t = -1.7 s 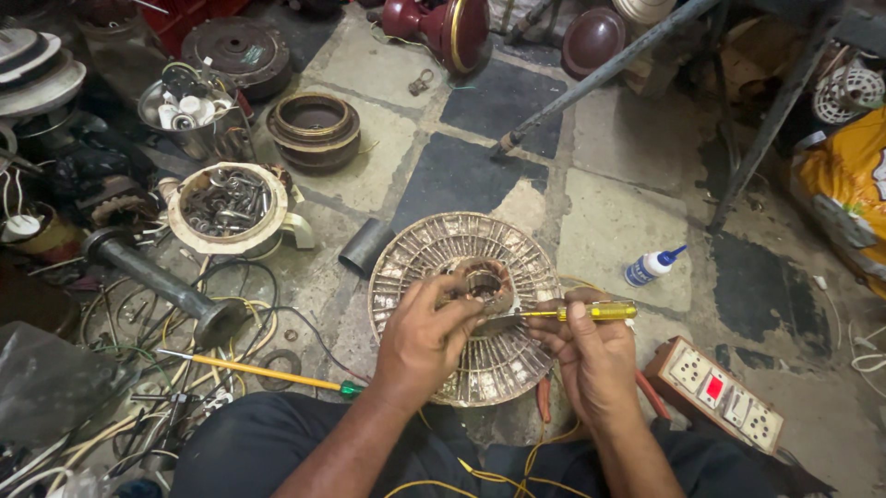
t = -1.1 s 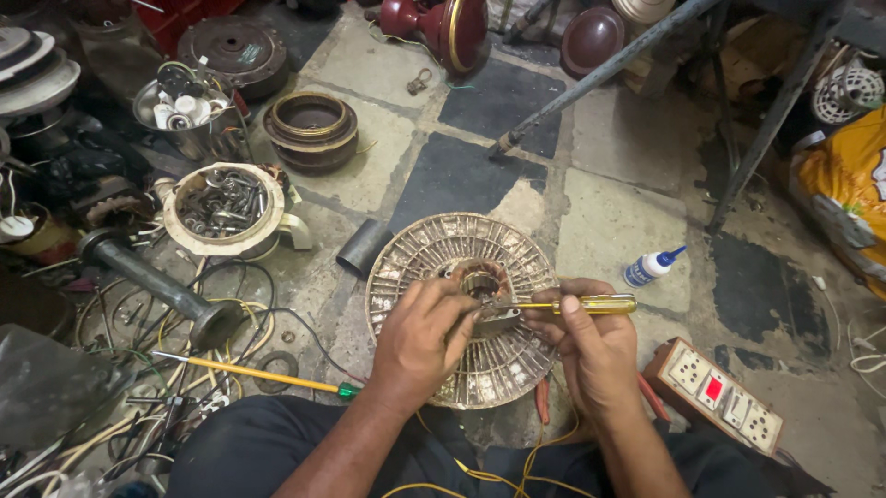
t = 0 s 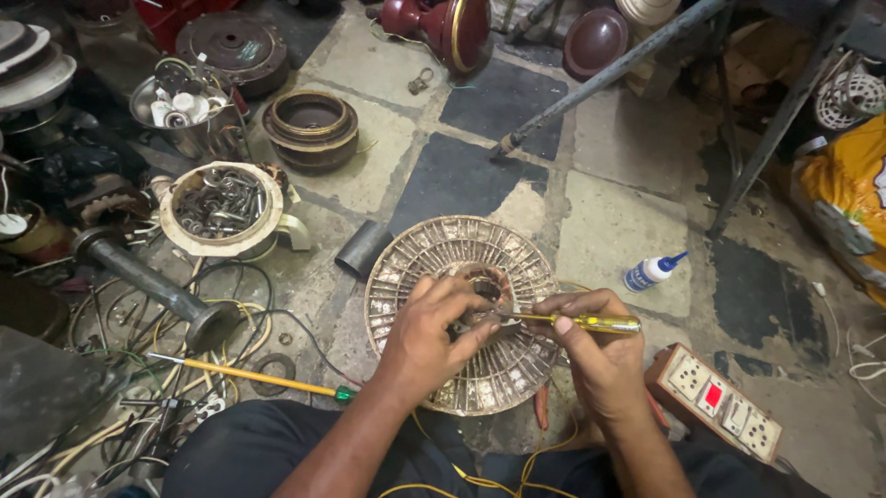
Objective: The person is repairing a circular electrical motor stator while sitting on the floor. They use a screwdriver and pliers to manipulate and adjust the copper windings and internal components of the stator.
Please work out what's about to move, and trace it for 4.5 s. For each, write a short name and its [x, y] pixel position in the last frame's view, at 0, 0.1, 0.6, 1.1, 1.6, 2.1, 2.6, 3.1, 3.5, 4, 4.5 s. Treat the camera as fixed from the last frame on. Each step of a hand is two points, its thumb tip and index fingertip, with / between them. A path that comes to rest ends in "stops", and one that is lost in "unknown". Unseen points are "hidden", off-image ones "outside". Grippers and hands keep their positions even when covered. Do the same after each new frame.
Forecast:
yellow-handled tester screwdriver: [579, 322] [578, 322] [562, 322] [604, 317] [587, 349] [594, 340] [582, 350] [551, 356] [566, 349] stops
motor stator with copper windings: [480, 296] [480, 295] [483, 298] [484, 299] [481, 299] [483, 298] [488, 313] [492, 323] [491, 322] [492, 322] [509, 325]
left hand: [491, 330]/[483, 307] [491, 331]/[483, 309] [493, 342]/[489, 320] [490, 338]/[491, 320] [484, 348]/[495, 333] [490, 336]/[484, 289] [514, 347]/[500, 323] [507, 363]/[507, 327] [505, 366]/[507, 327] [517, 358]/[510, 328] [540, 331]/[532, 321]
right hand: [560, 324]/[567, 311] [558, 323]/[565, 313] [544, 324]/[547, 318] [582, 322]/[576, 309] [579, 329]/[561, 325] [607, 326]/[581, 324] [554, 346]/[547, 343] [522, 348]/[518, 361] [529, 344]/[532, 350] [522, 345]/[523, 339] [540, 345]/[547, 325]

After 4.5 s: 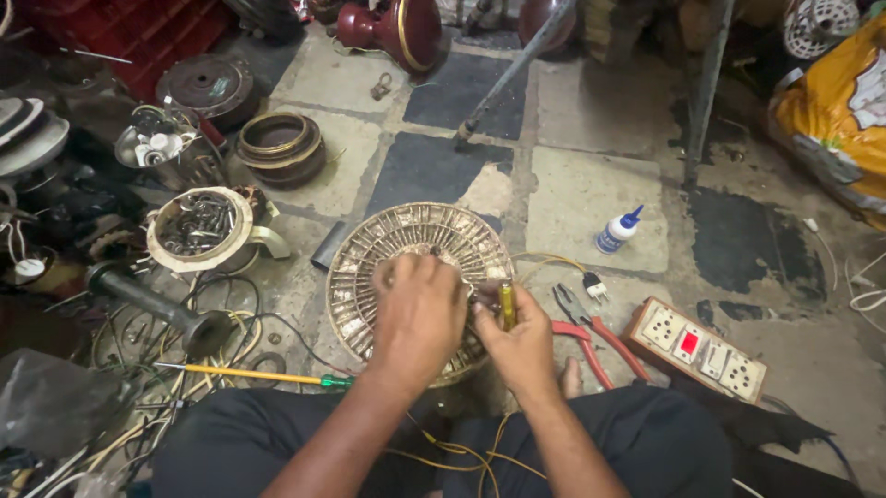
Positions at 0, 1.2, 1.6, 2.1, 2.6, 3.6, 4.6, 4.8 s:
left hand: [462, 291]/[454, 284] [461, 322]/[448, 290] [458, 324]/[448, 292] [456, 321]/[445, 296] [455, 321]/[452, 299] [454, 313]/[440, 288] [457, 294]/[446, 287] [459, 299]/[457, 279]

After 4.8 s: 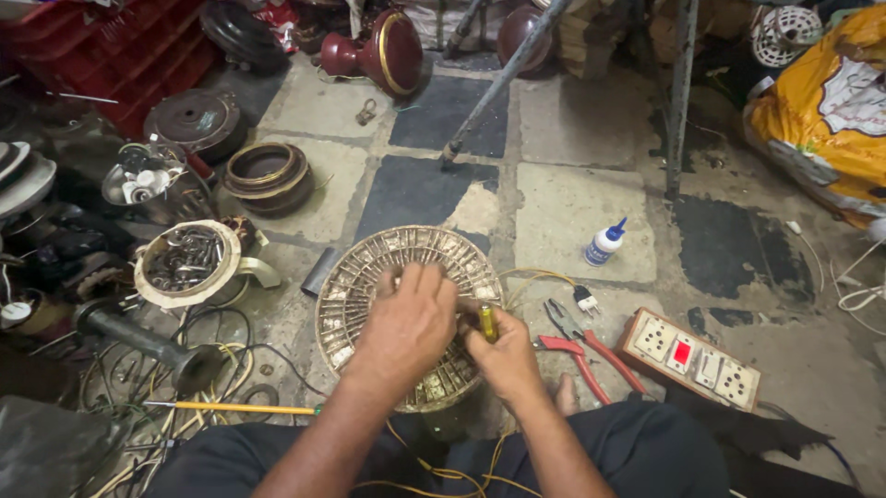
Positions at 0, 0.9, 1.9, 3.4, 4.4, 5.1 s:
yellow-handled tester screwdriver: [487, 325] [486, 333] [492, 383] [480, 346] [515, 334] [502, 344]
left hand: [442, 319]/[440, 299] [457, 283]/[463, 275] [363, 320]/[360, 311] [416, 377]/[414, 355] [431, 348]/[425, 335] [457, 347]/[466, 354]
right hand: [464, 327]/[457, 307] [462, 338]/[455, 311] [466, 377]/[467, 371] [453, 341]/[457, 355] [493, 330]/[481, 334] [478, 349]/[477, 354]

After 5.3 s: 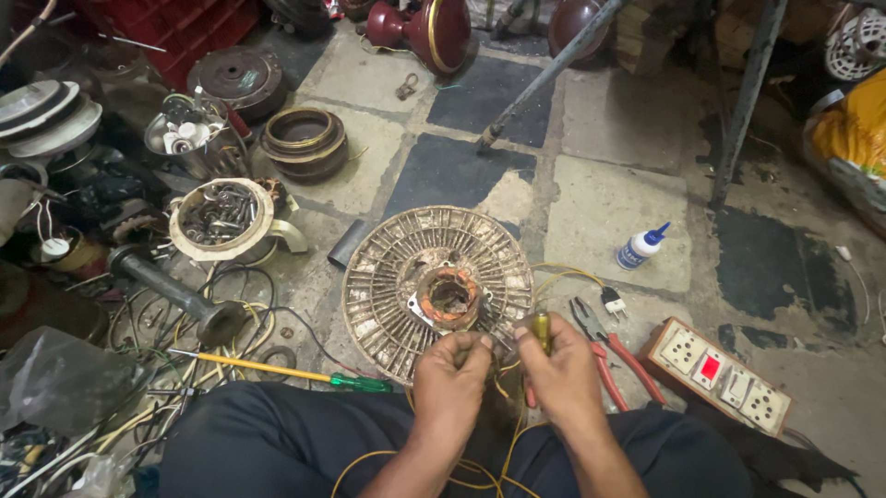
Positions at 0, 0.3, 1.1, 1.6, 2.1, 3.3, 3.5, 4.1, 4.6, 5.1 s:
yellow-handled tester screwdriver: [541, 335] [551, 331] [536, 339] [561, 329] [569, 335] [551, 389] [574, 349] [526, 354] [544, 359] [561, 341]
left hand: [486, 340]/[494, 346] [482, 343]/[488, 344] [490, 340]/[495, 348] [490, 349]/[487, 353] [487, 355]/[483, 359] [375, 346]/[386, 330] [364, 336]/[384, 312] [471, 366]/[467, 360] [487, 359]/[492, 364] [473, 356]/[472, 364]
right hand: [520, 331]/[517, 337] [529, 324]/[524, 328] [511, 345]/[512, 330] [536, 320]/[536, 311] [537, 326]/[542, 317] [518, 373]/[522, 361] [545, 337]/[549, 326] [498, 350]/[501, 354] [515, 350]/[514, 348] [534, 326]/[532, 322]

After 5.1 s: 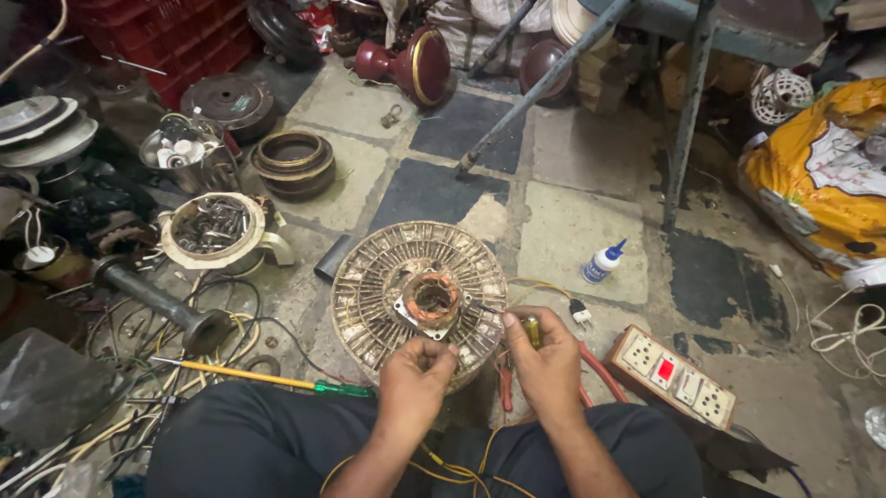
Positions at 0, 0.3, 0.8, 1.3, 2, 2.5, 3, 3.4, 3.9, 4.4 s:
yellow-handled tester screwdriver: [532, 332] [533, 335] [508, 351] [533, 326] [503, 256] [522, 268] [528, 326] [535, 323] [520, 327] [488, 335]
left hand: [453, 349]/[452, 358] [448, 351]/[443, 356] [458, 355]/[450, 350] [446, 353]/[440, 351] [452, 358]/[443, 353] [437, 344]/[429, 346] [448, 346]/[440, 352] [462, 357]/[454, 355] [458, 312]/[459, 285] [449, 282]/[449, 276]
right hand: [508, 319]/[507, 316] [509, 321]/[507, 317] [481, 344]/[480, 336] [512, 309]/[508, 312] [475, 253]/[476, 253] [496, 264]/[496, 268] [499, 312]/[497, 308] [516, 305]/[511, 307] [502, 322]/[490, 316] [463, 323]/[461, 333]

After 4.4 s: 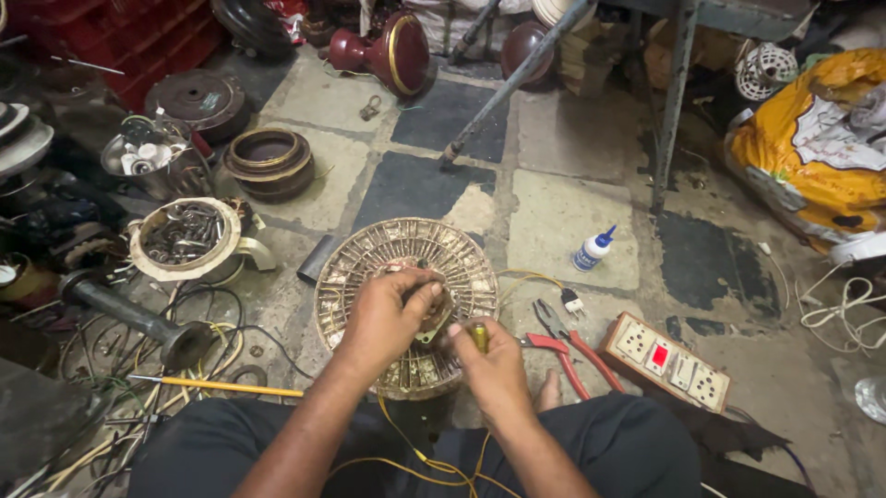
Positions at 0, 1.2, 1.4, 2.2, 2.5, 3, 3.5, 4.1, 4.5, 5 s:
yellow-handled tester screwdriver: [479, 339] [518, 287] [517, 288] [513, 292] [512, 293] [510, 295] [515, 292] [521, 293] [518, 291] [513, 294]
left hand: [435, 287]/[435, 281] [472, 285]/[476, 265] [473, 277]/[477, 270] [477, 287]/[472, 277] [475, 289]/[469, 282] [474, 287]/[468, 282] [468, 284]/[467, 279] [459, 277]/[474, 277] [468, 285]/[478, 280] [465, 291]/[475, 285]
right hand: [452, 327]/[452, 338] [497, 281]/[502, 275] [499, 281]/[502, 277] [495, 286]/[498, 279] [494, 288]/[497, 282] [490, 287]/[493, 280] [499, 285]/[498, 279] [495, 285]/[494, 288] [496, 284]/[497, 287] [496, 286]/[498, 281]

